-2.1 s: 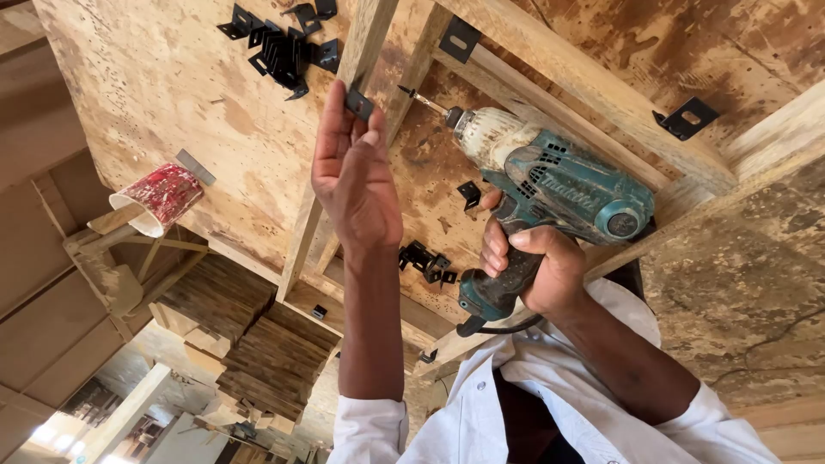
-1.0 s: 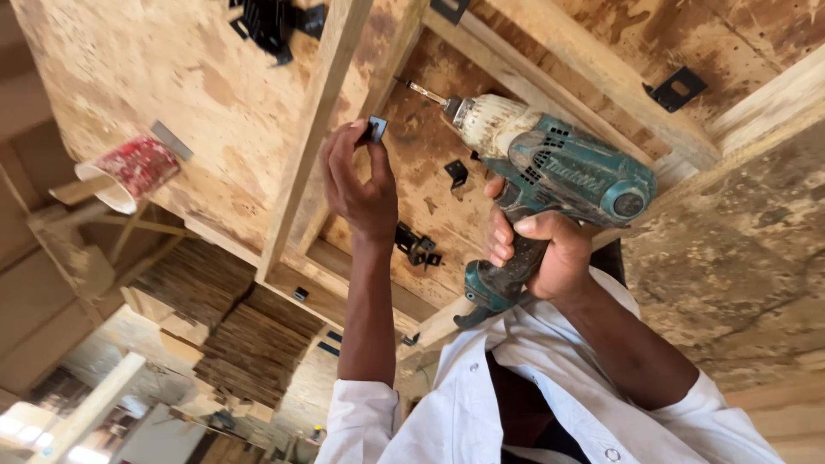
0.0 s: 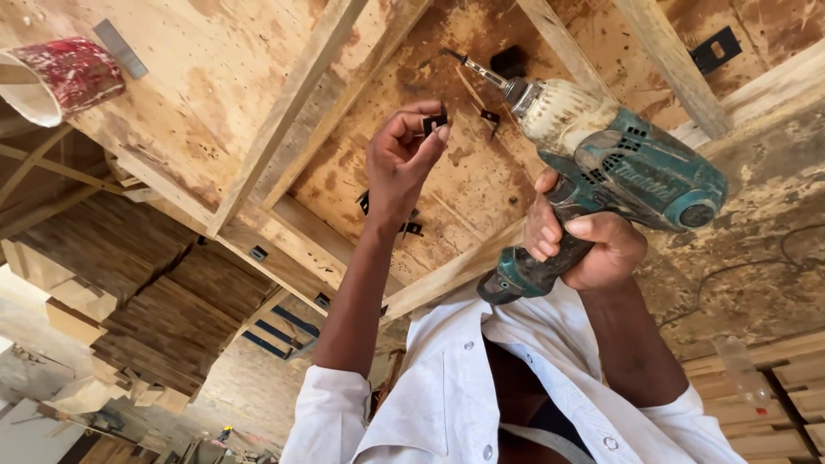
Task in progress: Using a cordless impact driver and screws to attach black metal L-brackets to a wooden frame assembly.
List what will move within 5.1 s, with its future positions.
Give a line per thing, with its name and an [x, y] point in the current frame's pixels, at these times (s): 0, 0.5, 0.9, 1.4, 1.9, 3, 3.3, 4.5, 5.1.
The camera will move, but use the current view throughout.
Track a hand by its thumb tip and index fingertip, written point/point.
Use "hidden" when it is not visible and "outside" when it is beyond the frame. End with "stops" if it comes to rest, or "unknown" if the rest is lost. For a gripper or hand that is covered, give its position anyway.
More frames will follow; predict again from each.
teal Makita impact driver: [606, 168] [618, 165] [617, 164] [619, 161] [625, 169] [656, 162] [660, 166] [642, 178] [646, 184]
black metal L-bracket: [434, 124] [426, 122] [396, 142] stops
black metal L-bracket: hidden hidden hidden hidden hidden [428, 65] [437, 87] [423, 90] [423, 90]
black metal L-bracket: [508, 61] [508, 61] [508, 61] [476, 72] [477, 60] [443, 68] [443, 90] outside outside
small black screw: [454, 54] [465, 45] [464, 44] [471, 35] [463, 37] [491, 14] [500, 17] [470, 37] [476, 44]
left hand: [443, 133]/[436, 133] [434, 132]/[422, 106] [493, 122]/[466, 78] [479, 102]/[462, 63] [479, 75]/[473, 68] [441, 94]/[429, 54] [445, 107]/[441, 76] outside outside
right hand: [585, 225]/[545, 184] [593, 224]/[554, 186] [590, 222]/[552, 184] [594, 222]/[558, 183] [596, 228]/[553, 181] [620, 227]/[575, 174] [623, 227]/[580, 175] [610, 240]/[560, 192] [614, 251]/[564, 198]

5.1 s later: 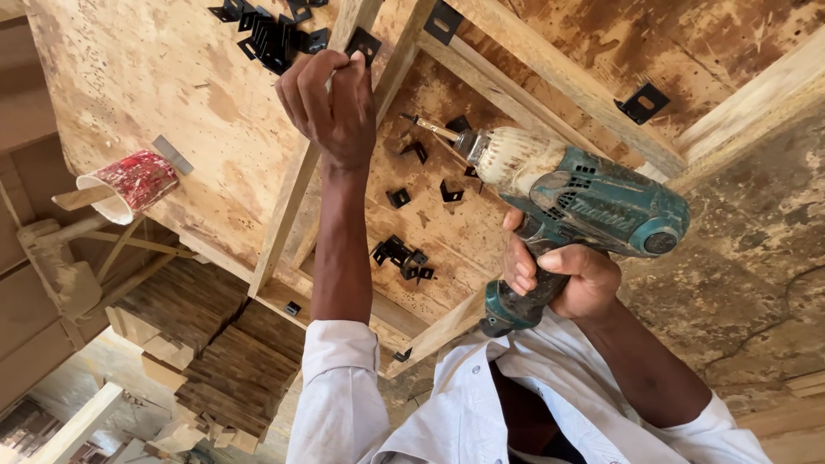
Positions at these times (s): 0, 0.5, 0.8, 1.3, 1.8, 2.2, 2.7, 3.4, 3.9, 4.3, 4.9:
teal Makita impact driver: [574, 198] [548, 216] [540, 227] [496, 201] [536, 210] [531, 198] [532, 188] [552, 137] [559, 115] [550, 105] [552, 91]
black metal L-bracket: [363, 46] [368, 50] [373, 42] [348, 44] [405, 33] [398, 22] [404, 21] [425, 3] outside outside outside
small black screw: [409, 117] [396, 129] [404, 135] [417, 116] [431, 96] [434, 85] [440, 59] [449, 23] [463, 4] outside outside
left hand: [360, 48]/[358, 72] [368, 51]/[361, 70] [369, 46]/[364, 51] [330, 53]/[337, 39] [391, 35]/[384, 26] [389, 26]/[379, 18] [392, 22]/[382, 15] [413, 7]/outside outside outside outside
right hand: [557, 260]/[513, 222] [528, 275]/[494, 237] [520, 280]/[486, 241] [479, 256]/[446, 218] [512, 257]/[484, 218] [514, 245]/[484, 209] [511, 239]/[478, 206] [533, 182]/[501, 150] [545, 155]/[506, 130] [542, 144]/[504, 119] [549, 125]/[509, 103]

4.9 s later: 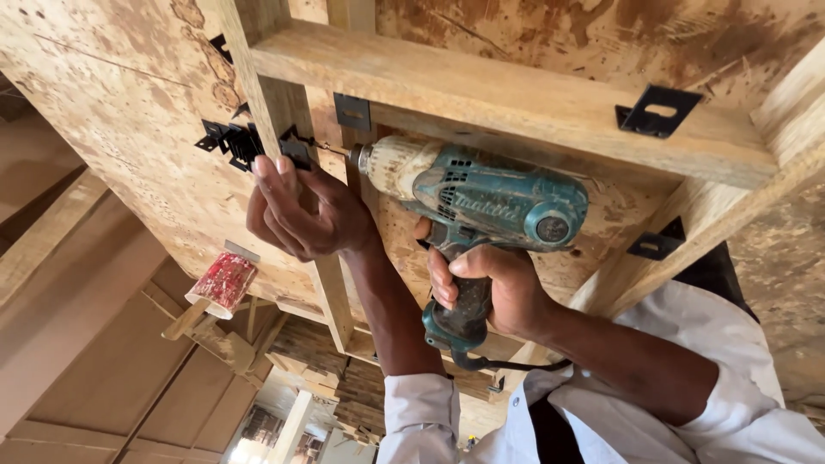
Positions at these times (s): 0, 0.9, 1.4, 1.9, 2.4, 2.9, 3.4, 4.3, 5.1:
teal Makita impact driver: [467, 202] [466, 188] [466, 181] [466, 180] [467, 188] [468, 186] [469, 184] [465, 179] [463, 176]
black metal L-bracket: [295, 150] [295, 142] [295, 133] [296, 135] [296, 136] [299, 137] [298, 138] [291, 134] [288, 132]
small black screw: [308, 142] [306, 127] [304, 125] [304, 127] [304, 130] [307, 130] [305, 126] [299, 125] [298, 121]
left hand: [284, 159]/[257, 166] [290, 153]/[264, 162] [290, 149]/[261, 158] [289, 146]/[266, 162] [287, 149]/[261, 167] [291, 147]/[264, 162] [291, 150]/[267, 161] [283, 146]/[262, 155] [282, 146]/[259, 146]
right hand: [463, 265]/[421, 234] [461, 250]/[417, 224] [460, 247]/[419, 222] [462, 244]/[423, 223] [462, 248]/[424, 229] [463, 248]/[420, 226] [463, 246]/[419, 222] [456, 242]/[417, 222] [454, 240]/[421, 219]

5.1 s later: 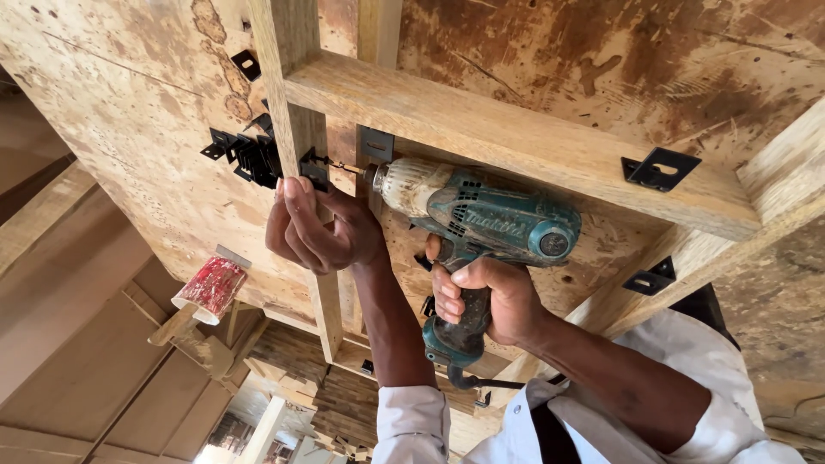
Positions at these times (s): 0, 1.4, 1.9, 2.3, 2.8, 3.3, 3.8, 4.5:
teal Makita impact driver: [474, 217] [478, 215] [469, 218] [465, 213] [466, 219] [456, 218] [461, 231] [444, 276]
black metal L-bracket: [313, 170] [317, 172] [315, 174] [309, 178] [294, 197] [292, 196] [289, 216] [225, 325]
small black screw: [321, 159] [324, 159] [321, 163] [310, 162] [304, 172] hidden hidden hidden
left hand: [305, 182]/[285, 184] [309, 184]/[289, 184] [306, 184]/[288, 186] [300, 189]/[280, 191] [298, 194]/[269, 205] [292, 194]/[260, 202] [285, 191]/[249, 186] [307, 221]/[246, 192]
right hand: [464, 277]/[432, 254] [466, 278]/[436, 256] [457, 280]/[431, 261] [458, 276]/[418, 250] [456, 284]/[424, 258] [449, 284]/[413, 258] [450, 296]/[413, 266] [448, 310]/[416, 276]

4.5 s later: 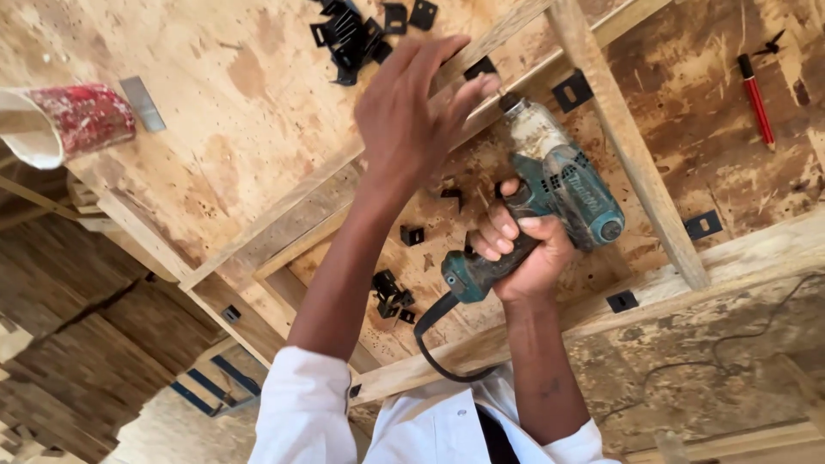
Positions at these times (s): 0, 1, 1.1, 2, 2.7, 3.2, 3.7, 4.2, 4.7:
teal Makita impact driver: [557, 191] [535, 188] [532, 189] [571, 264] outside outside outside outside [669, 218]
left hand: [488, 89]/[461, 32] [492, 60]/[452, 57] [491, 55]/[458, 39] [503, 39]/outside [621, 150]/[629, 106] [667, 278]/[692, 201] [593, 206]/[555, 116] [507, 68]/outside [489, 53]/outside
right hand: [533, 223]/[511, 191] [513, 210]/[499, 177] [510, 210]/[498, 179] [538, 300]/[521, 257] [783, 443]/[788, 390] [818, 447]/outside [806, 402]/[816, 337] [772, 325]/[769, 259] [638, 255]/[609, 211]

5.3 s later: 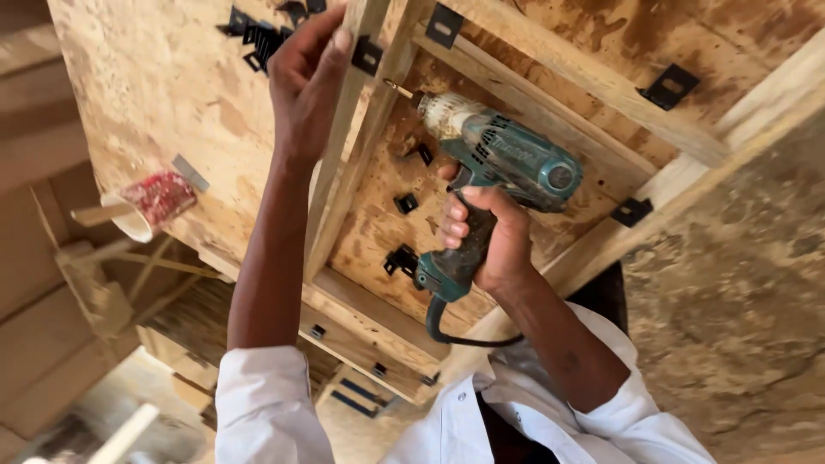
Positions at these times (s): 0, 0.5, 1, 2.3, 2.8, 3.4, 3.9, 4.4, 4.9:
teal Makita impact driver: [496, 155] [502, 127] [500, 120] [500, 119] [502, 120] [507, 118] [517, 128] [511, 134] [500, 136]
left hand: [341, 37]/[351, 10] [373, 55]/[364, 4] [392, 59]/[382, 19] [382, 71]/[386, 14] [384, 73]/[388, 31] [380, 59]/[377, 37] [381, 52]/[374, 31] [376, 49]/[387, 30] [381, 47]/[381, 32]
right hand: [474, 191]/[447, 173] [476, 163]/[448, 150] [484, 146]/[457, 134] [491, 122]/[452, 130] [476, 135]/[460, 139] [481, 142]/[461, 138] [492, 148]/[470, 142] [486, 155]/[479, 166] [485, 156]/[466, 158]

